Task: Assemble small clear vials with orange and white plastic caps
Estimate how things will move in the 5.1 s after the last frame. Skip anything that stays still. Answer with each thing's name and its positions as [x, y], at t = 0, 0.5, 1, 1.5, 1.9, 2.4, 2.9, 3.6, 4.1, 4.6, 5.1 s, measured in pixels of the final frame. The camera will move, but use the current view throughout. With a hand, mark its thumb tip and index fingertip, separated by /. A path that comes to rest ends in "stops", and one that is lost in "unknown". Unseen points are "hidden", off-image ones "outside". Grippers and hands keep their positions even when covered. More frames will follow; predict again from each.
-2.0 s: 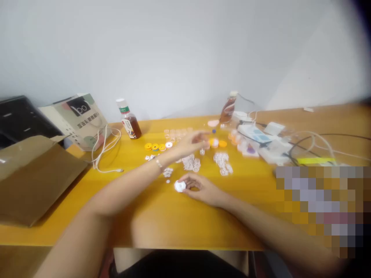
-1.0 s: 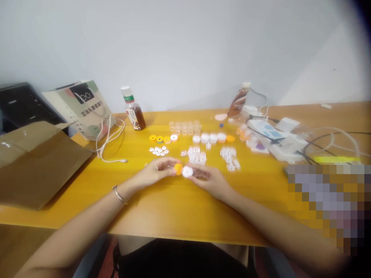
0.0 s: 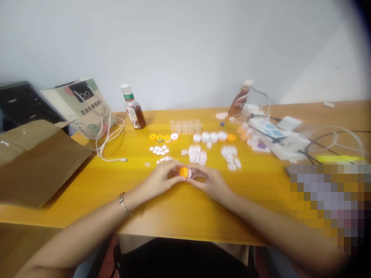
white plastic cap base: [188, 173] [189, 174] [188, 177] [189, 178] hidden hidden hidden hidden hidden [187, 191] [187, 191]
orange plastic cap: [184, 172] [185, 174] [184, 177] [184, 178] [185, 183] [184, 182] [188, 186] stops
small white die: [209, 145] [209, 145] [209, 145] [209, 145] [209, 145] [209, 145] [209, 147] [200, 156] [207, 153] [208, 155] [201, 160]
small white die: hidden hidden hidden hidden hidden hidden hidden [197, 167] [197, 167] [201, 162] [188, 158]
left hand: [185, 178]/[188, 169] [186, 179]/[186, 172] [186, 182]/[184, 176] [187, 185]/[188, 175] [190, 190]/[191, 179] [187, 189]/[190, 180] [190, 194]/[192, 183] [192, 196]/[193, 183] [188, 178]/[190, 169] [200, 171]/[200, 170] [188, 165]/[187, 166]
right hand: [187, 180]/[184, 169] [189, 180]/[184, 170] [189, 181]/[187, 174] [190, 181]/[188, 173] [189, 180]/[192, 173] [210, 151]/[207, 151] [214, 152]/[204, 148] [204, 160]/[197, 158] [206, 153]/[208, 152] [207, 153]/[213, 152] [201, 160]/[204, 154]

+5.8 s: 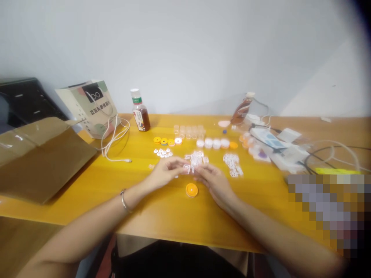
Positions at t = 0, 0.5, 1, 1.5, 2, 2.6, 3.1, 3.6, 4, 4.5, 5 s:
small white die: [192, 169] [192, 171] [192, 172] [192, 173] [192, 172] [192, 180] [199, 166] [196, 165] [193, 168] [191, 171] [192, 171]
small white die: [187, 168] [187, 167] [189, 169] [190, 169] [190, 169] [191, 175] [199, 162] [195, 162] [193, 165] hidden hidden
small white die: [187, 157] [187, 157] [187, 157] [187, 157] [187, 157] [187, 157] [189, 157] [180, 161] [183, 163] [187, 167] [189, 168]
left hand: [188, 170]/[189, 164] [186, 169]/[187, 163] [188, 170]/[191, 165] [189, 171]/[192, 165] [189, 171]/[190, 167] [189, 173]/[192, 171] [183, 167]/[192, 163] [181, 161]/[183, 160] [183, 164]/[185, 159] [186, 166]/[187, 163] [189, 168]/[188, 166]
right hand: [196, 168]/[196, 167] [195, 171]/[195, 170] [194, 172]/[193, 171] [194, 173]/[192, 172] [193, 174]/[193, 173] [195, 175]/[195, 173] [201, 164]/[203, 161] [196, 170]/[199, 161] [194, 174]/[194, 163] [191, 178]/[193, 168] [191, 178]/[193, 169]

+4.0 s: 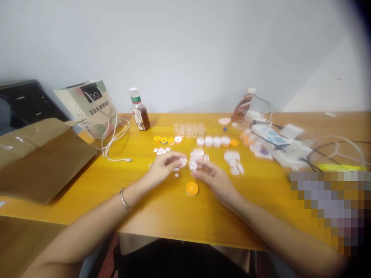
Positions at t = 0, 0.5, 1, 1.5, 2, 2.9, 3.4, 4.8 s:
orange plastic cap: [192, 188] [192, 188] [192, 188] [192, 188] [192, 188] [192, 188] [192, 183] [194, 174]
small white die: [183, 161] [187, 165] [189, 166] [189, 168] [190, 168] [185, 165] hidden hidden
left hand: [183, 162]/[185, 157] [186, 165]/[187, 162] [189, 167]/[188, 164] [187, 168]/[193, 164] [189, 168]/[194, 165] [186, 166]/[187, 161] [191, 178]/[196, 177] [182, 132]/[181, 127]
right hand: [194, 173]/[194, 161] [191, 177]/[193, 166] [191, 176]/[193, 167] [191, 177]/[193, 167] [190, 177]/[192, 167] [193, 198]/[191, 177] [192, 187]/[195, 182] [191, 180]/[193, 170]

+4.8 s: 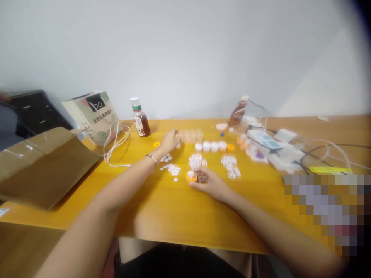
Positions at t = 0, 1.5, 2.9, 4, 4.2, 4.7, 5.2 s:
small clear vial: [177, 137] [186, 171] [184, 177] stops
left hand: [181, 137]/[179, 133] [184, 173]/[188, 166] [180, 176]/[188, 173] [187, 175]/[186, 175] [188, 175]/[187, 175] [182, 177]/[187, 169] [183, 176]/[187, 170]
right hand: [189, 183]/[191, 174] [190, 181]/[185, 176] [187, 185]/[184, 188] [188, 184]/[185, 181] [188, 183]/[186, 181] [186, 186]/[181, 184] [186, 185]/[184, 185]

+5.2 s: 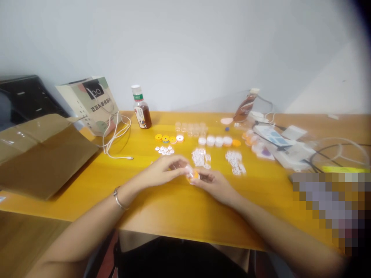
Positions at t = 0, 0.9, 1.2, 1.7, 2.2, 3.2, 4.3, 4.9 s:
left hand: [188, 171]/[192, 165] [189, 175]/[195, 162] [193, 173]/[187, 174] [187, 174]/[196, 170] [192, 173]/[182, 178] [190, 176]/[195, 170] [192, 174]/[189, 167] [190, 179]/[195, 172]

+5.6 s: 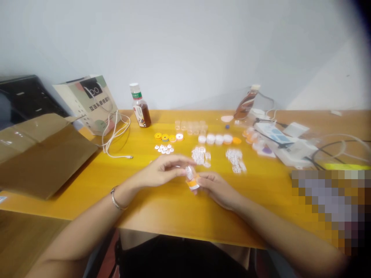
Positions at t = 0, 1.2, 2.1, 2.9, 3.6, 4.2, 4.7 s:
white plastic cap base: [194, 187] hidden [197, 180] hidden hidden [195, 181] [195, 177]
orange plastic cap: [192, 182] [196, 175] [194, 178] [195, 173] [197, 171] [195, 176] [196, 172]
small clear vial: [190, 173] [189, 169] [188, 175] [190, 166] [192, 164] [195, 165] [193, 163]
left hand: [187, 171]/[197, 164] [188, 171]/[192, 161] [186, 175]/[195, 172] [185, 169]/[192, 159] [194, 167]/[192, 159] [191, 164]/[195, 156] [195, 165]/[192, 156]
right hand: [195, 179]/[192, 188] [191, 180]/[188, 179] [189, 185]/[181, 177] [192, 176]/[184, 169] [191, 177]/[186, 167] [201, 175]/[189, 171] [196, 175]/[190, 167]

